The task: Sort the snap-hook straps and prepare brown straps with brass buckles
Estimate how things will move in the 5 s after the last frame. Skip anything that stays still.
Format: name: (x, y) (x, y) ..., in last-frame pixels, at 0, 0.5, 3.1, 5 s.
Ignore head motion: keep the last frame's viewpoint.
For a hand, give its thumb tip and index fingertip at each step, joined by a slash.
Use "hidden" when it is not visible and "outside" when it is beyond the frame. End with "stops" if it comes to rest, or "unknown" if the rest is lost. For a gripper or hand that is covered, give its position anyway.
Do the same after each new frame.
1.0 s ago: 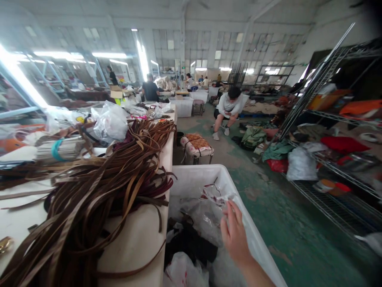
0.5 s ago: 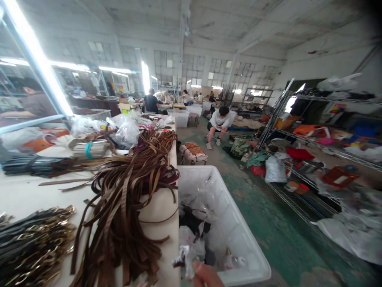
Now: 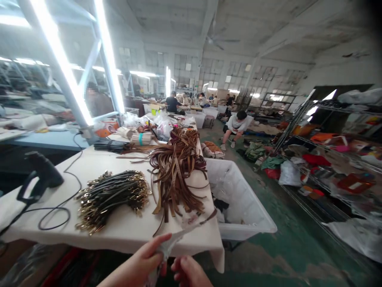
white and brown fabric strip: (170, 242) (177, 220) (159, 230) hidden
left hand: (163, 253)/(170, 236) (182, 239)/(175, 201) outside (170, 235)/(169, 247)
right hand: (182, 257)/(171, 267) (180, 213)/(176, 215) (188, 175)/(185, 179) unknown

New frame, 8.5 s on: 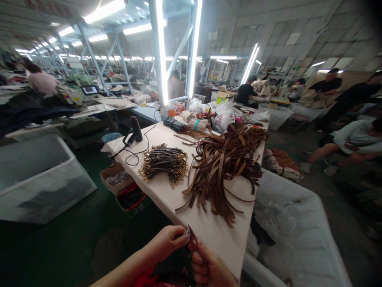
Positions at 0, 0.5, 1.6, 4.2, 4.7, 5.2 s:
white and brown fabric strip: (186, 237) (195, 238) (198, 238) hidden (133, 159) (140, 153)
red thread snips: (194, 241) (202, 241) (210, 243) hidden hidden hidden
left hand: (188, 236)/(187, 245) (194, 240)/(192, 247) (208, 239)/(206, 244) unknown
right hand: (199, 239)/(191, 247) (206, 241)/(198, 250) (216, 243)/(208, 251) unknown

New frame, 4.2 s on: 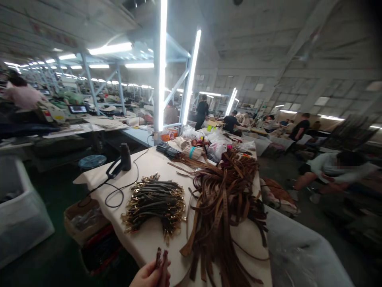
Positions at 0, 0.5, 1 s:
white and brown fabric strip: hidden (121, 214) (131, 201)

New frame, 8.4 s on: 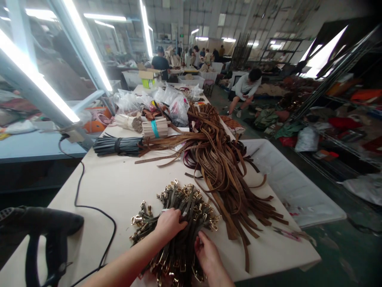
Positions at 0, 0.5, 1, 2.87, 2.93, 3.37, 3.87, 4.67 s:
white and brown fabric strip: (167, 212) (125, 267) (212, 242) (173, 216) (175, 215) (175, 217) (173, 222) (173, 213)
left hand: (185, 222)/(179, 221) (161, 251)/(162, 245) (175, 219)/(172, 225) (162, 217)/(161, 215) (162, 216)/(163, 211) (165, 223)/(167, 223) (172, 225)/(176, 223) (170, 228)/(173, 219)
right hand: (199, 232)/(200, 232) (201, 246)/(203, 246) (215, 245)/(213, 241) unknown

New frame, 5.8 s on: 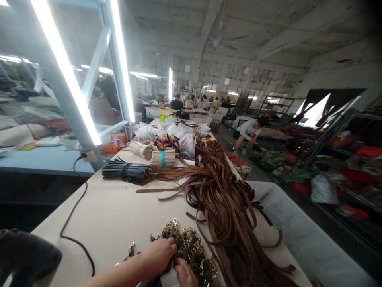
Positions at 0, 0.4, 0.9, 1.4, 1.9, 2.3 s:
white and brown fabric strip: (170, 275) (166, 271) (172, 271) (167, 270) (176, 282) (176, 286)
left hand: (167, 257)/(171, 258) (158, 250)/(160, 256) (169, 265)/(169, 267) (160, 278)/(161, 279) (155, 273)/(158, 272) (159, 282)/(161, 282)
right hand: (178, 274)/(172, 267) outside/(175, 285) (183, 271)/(176, 276) (173, 269)/(170, 274) outside (201, 280)/outside

